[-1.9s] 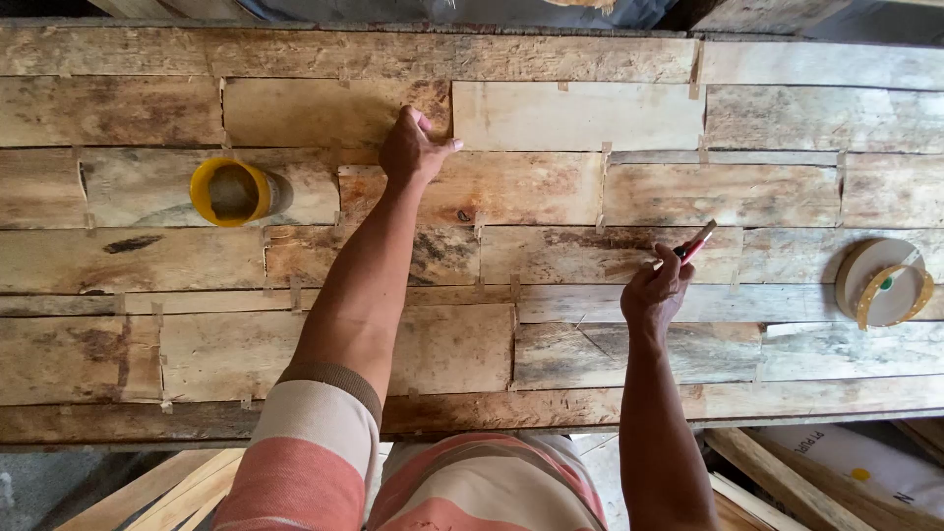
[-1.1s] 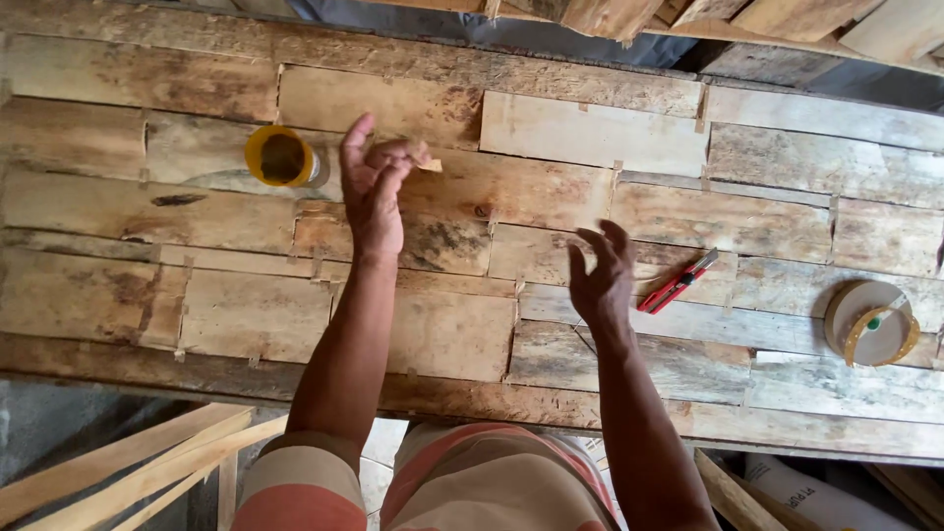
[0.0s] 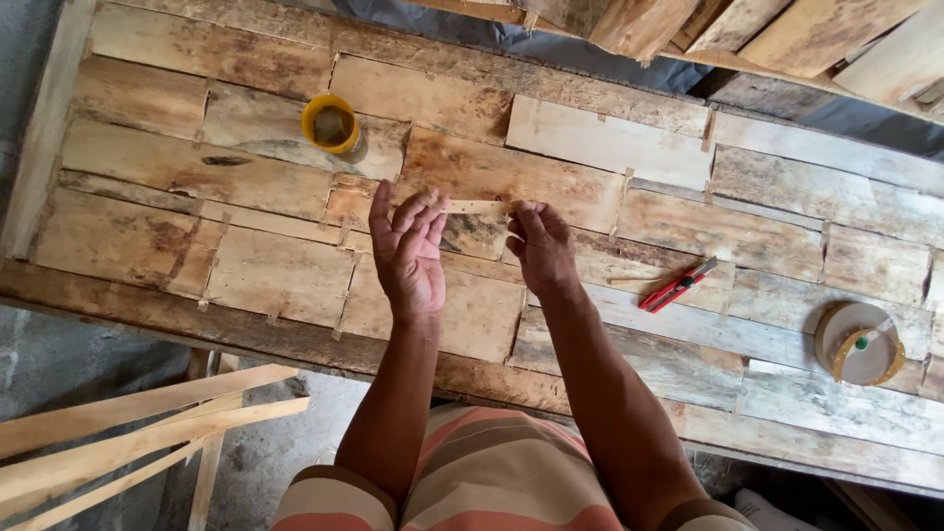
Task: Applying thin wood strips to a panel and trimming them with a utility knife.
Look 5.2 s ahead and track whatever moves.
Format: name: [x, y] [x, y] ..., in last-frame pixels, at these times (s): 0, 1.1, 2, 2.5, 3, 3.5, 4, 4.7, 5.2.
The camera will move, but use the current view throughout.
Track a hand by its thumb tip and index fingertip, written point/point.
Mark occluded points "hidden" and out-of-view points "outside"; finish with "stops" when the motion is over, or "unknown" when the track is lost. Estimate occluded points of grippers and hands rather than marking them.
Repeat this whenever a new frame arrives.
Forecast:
thin tan perforated strip: [476, 207] [294, 118] [331, 127] [364, 95] [300, 94] [320, 122] [329, 133] [332, 167] [416, 179]
left hand: [419, 221]/[384, 183] [372, 224]/[349, 208] [335, 115]/[326, 145] [333, 115]/[324, 153] [247, 125]/[276, 106] [326, 146]/[332, 150] [328, 146]/[332, 151] [331, 183]/[334, 187] [408, 205]/[409, 210]
right hand: [521, 207]/[519, 212] [311, 94]/[319, 96] [359, 99]/[364, 105] [379, 68]/[384, 73] [306, 77]/[309, 73] [321, 74]/[312, 77] [329, 90]/[310, 78] [311, 121]/[333, 94] [510, 123]/[504, 119]

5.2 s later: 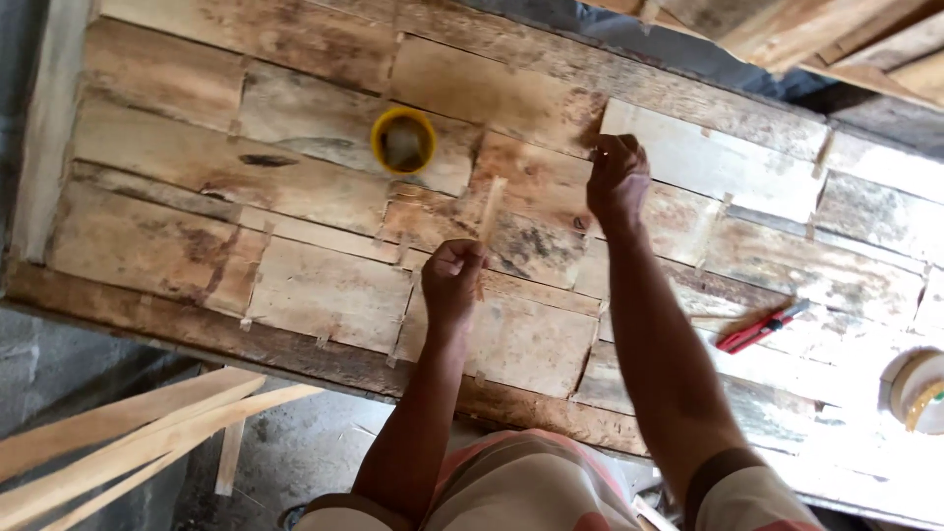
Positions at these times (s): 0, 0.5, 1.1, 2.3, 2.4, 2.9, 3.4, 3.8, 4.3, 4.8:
thin tan perforated strip: [490, 215] [582, 202] [595, 172] [593, 175] [591, 175] [596, 176] [597, 181] [590, 190] [589, 201] [587, 201]
left hand: [480, 247]/[479, 251] [569, 226]/[567, 231] [586, 186]/[584, 193] [601, 176]/[586, 195] [599, 176]/[586, 198] [600, 177]/[584, 196] [594, 182]/[585, 195] [591, 176]/[586, 189] [589, 166]/[585, 184] [560, 151]/[585, 183]
right hand: [603, 149]/[595, 142] [622, 146]/[618, 147] [612, 141]/[614, 140] [602, 144]/[612, 153] [606, 145]/[626, 155] [596, 146]/[620, 150] [594, 162]/[632, 128] [598, 159]/[625, 134] [589, 162]/[623, 131] [596, 132]/[625, 151]

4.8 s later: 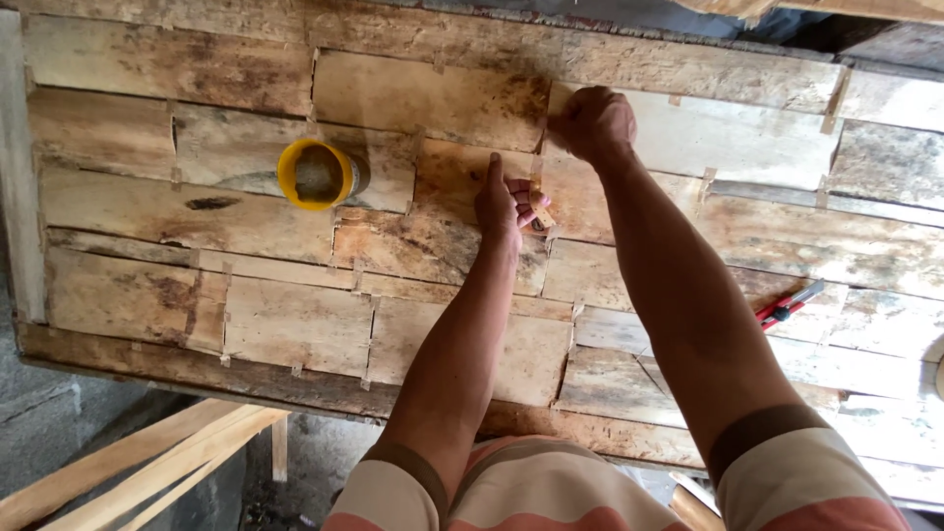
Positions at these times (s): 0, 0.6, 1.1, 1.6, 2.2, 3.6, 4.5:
red utility knife: [786, 307] [786, 307] [786, 307] [765, 318] [633, 222] [580, 193] [590, 219]
thin tan perforated strip: [538, 202] [537, 173] [530, 176] [531, 180] [528, 201] [529, 201] [521, 209]
left hand: [495, 155]/[531, 184] [523, 174]/[525, 176] [523, 169]/[523, 175] [521, 171]/[522, 178] [519, 171]/[520, 174] [516, 165]/[515, 167] [503, 164]/[502, 171]
right hand: [545, 119]/[580, 138] [576, 140]/[569, 125] [713, 221]/[728, 208] [753, 305]/[802, 313] [629, 228]/[634, 214] [567, 191]/[572, 174] [580, 218]/[585, 209]

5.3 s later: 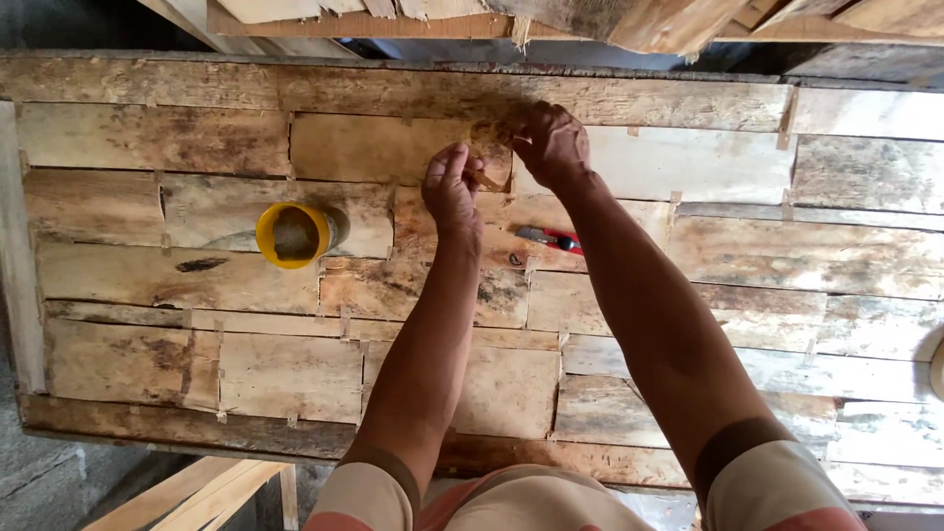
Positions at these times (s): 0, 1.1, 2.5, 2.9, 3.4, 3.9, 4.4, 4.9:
red utility knife: [561, 240] [561, 240] [561, 240] [561, 240] [561, 240] [569, 242] [572, 145] [563, 138]
thin tan perforated strip: [484, 178] [514, 136] [518, 153] stops
left hand: [462, 146]/[463, 144] [514, 130]/[517, 151] [515, 120]/[516, 144] [475, 120]/[505, 137] [504, 135]/[506, 139] [514, 136]/[508, 138] [509, 135]/[511, 136] [507, 130]/[509, 132]
right hand: [510, 138]/[515, 123] [514, 105]/[521, 86] [526, 104]/[548, 70] [514, 114]/[545, 56] [530, 152]/[543, 132] [571, 249]/[581, 230] [583, 154]/[589, 154] [566, 149]/[575, 140]

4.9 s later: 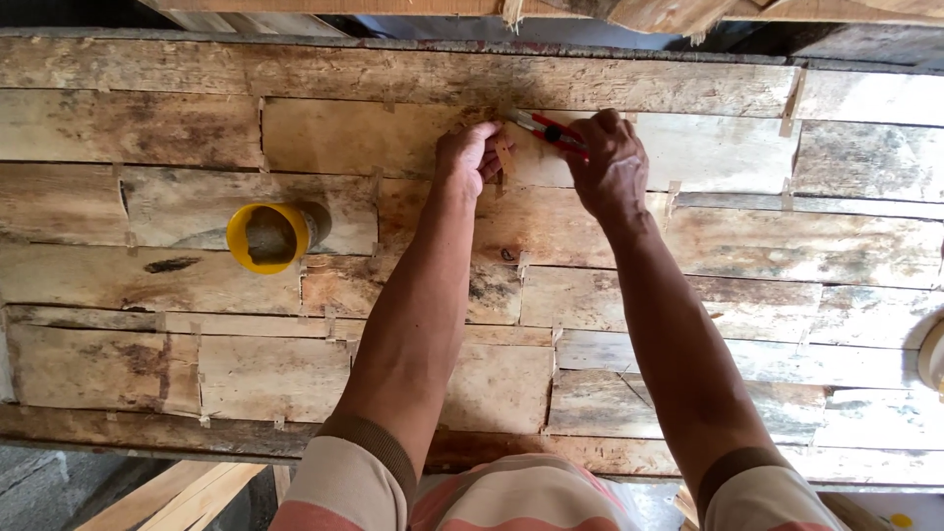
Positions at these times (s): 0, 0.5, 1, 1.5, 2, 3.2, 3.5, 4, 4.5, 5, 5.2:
red utility knife: [556, 134] [551, 137] [550, 141] [691, 198] [759, 293] [743, 311] stops
thin tan perforated strip: [504, 153] [503, 153] [499, 156] [459, 199] [414, 365] [405, 437] stops
left hand: [496, 123]/[497, 125] [494, 121]/[495, 125] [490, 122]/[494, 126] [444, 184]/[451, 189] [394, 339]/[403, 339] [374, 415]/[398, 414] [374, 420]/[396, 419] [378, 418]/[395, 417] stops
right hand: [559, 146]/[569, 136] [554, 144]/[566, 136] [550, 149]/[565, 145] [686, 230]/[704, 217] [738, 304]/[776, 305] [488, 194]/[503, 161] [491, 171]/[512, 177] [500, 159]/[504, 111] [519, 143]/[489, 98] [506, 146]/[490, 101] [507, 143]/[471, 98]

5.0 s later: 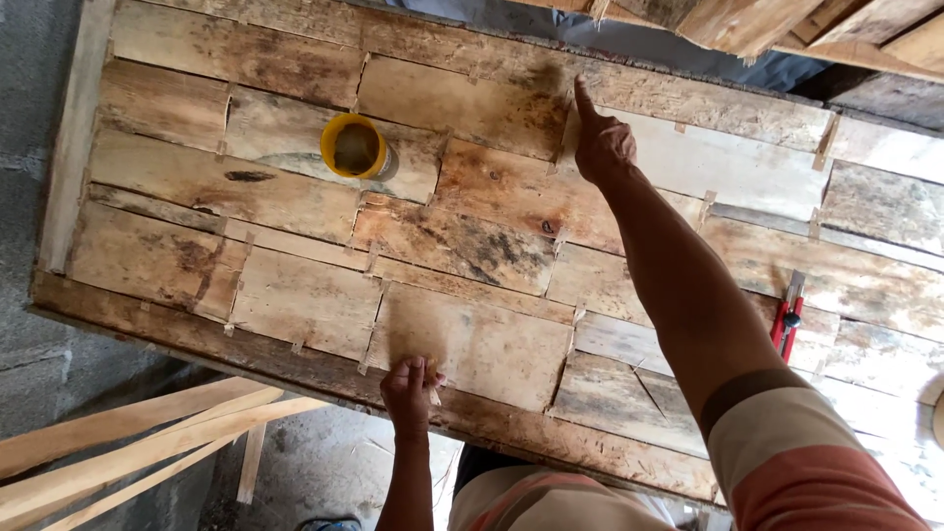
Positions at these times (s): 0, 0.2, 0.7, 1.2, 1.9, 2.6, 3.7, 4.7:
right hand: [588, 131]/[581, 92] [590, 127]/[568, 84] [583, 176]/[557, 143] [599, 213]/[546, 172] [592, 164]/[567, 96] [577, 153]/[560, 80] [586, 219]/[544, 186] [638, 399]/[625, 362]

